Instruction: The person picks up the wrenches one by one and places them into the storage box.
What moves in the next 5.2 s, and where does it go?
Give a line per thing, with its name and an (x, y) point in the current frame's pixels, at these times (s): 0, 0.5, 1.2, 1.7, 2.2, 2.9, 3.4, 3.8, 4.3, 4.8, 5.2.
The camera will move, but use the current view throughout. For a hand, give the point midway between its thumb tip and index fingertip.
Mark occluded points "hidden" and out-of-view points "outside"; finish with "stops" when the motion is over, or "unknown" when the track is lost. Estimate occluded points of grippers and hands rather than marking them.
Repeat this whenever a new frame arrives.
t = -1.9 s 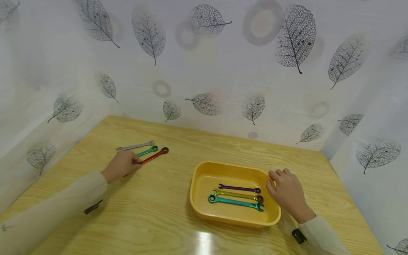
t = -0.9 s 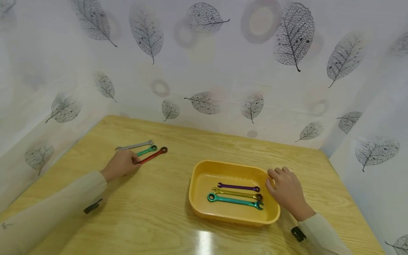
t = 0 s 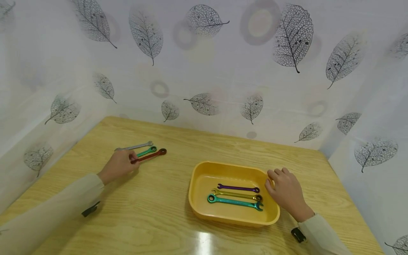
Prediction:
red ratchet wrench: (147, 157) (147, 157) (147, 158) (147, 157) (150, 153) (174, 153) (194, 162) (211, 167) (225, 168) (235, 170) (239, 172)
left hand: (136, 164) (136, 163) (136, 165) (137, 163) (139, 159) (163, 159) (181, 167) (197, 169) (213, 169) (224, 170) (227, 171)

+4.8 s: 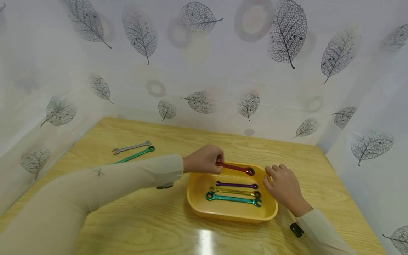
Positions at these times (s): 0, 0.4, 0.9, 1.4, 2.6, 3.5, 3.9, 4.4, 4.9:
red ratchet wrench: (232, 167) (237, 169) (239, 171) (239, 173) (236, 174) (234, 179) stops
left hand: (221, 168) (225, 169) (228, 171) (227, 171) (230, 172) (232, 176) (232, 176) stops

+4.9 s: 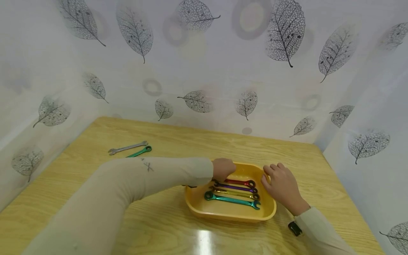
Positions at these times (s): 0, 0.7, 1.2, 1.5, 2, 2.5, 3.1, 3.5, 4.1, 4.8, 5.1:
left hand: (227, 176) (229, 178) (233, 172) (219, 159) (185, 134) (151, 131) (139, 138) (137, 143) (136, 152) (134, 157) (130, 158)

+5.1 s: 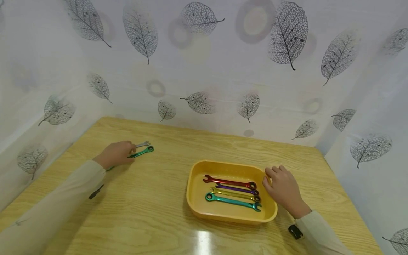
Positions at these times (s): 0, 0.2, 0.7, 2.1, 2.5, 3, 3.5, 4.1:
left hand: (133, 158) (132, 158) (127, 161) (124, 162) stops

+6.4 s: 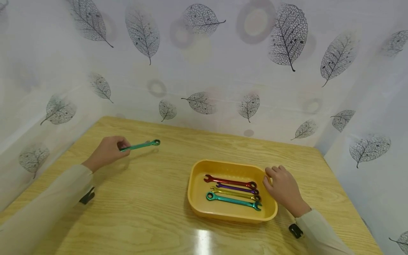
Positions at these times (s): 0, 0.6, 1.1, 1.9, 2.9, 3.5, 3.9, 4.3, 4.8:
green ratchet wrench: (138, 147) (154, 144) (169, 146) (199, 156) (233, 180) (244, 192) (250, 193) (250, 197) (249, 200)
left hand: (128, 151) (143, 147) (160, 150) (188, 158) (221, 179) (234, 189) (239, 190) (240, 192) (241, 196)

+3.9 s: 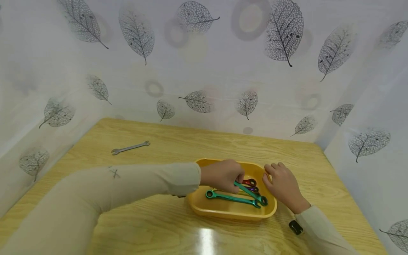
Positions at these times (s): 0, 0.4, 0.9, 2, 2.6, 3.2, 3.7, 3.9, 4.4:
green ratchet wrench: (247, 191) (248, 195) (247, 197) (239, 204) (236, 206) (235, 208) stops
left hand: (237, 188) (237, 190) (239, 194) (230, 200) (229, 202) (228, 205) (226, 207) (228, 207) (237, 200)

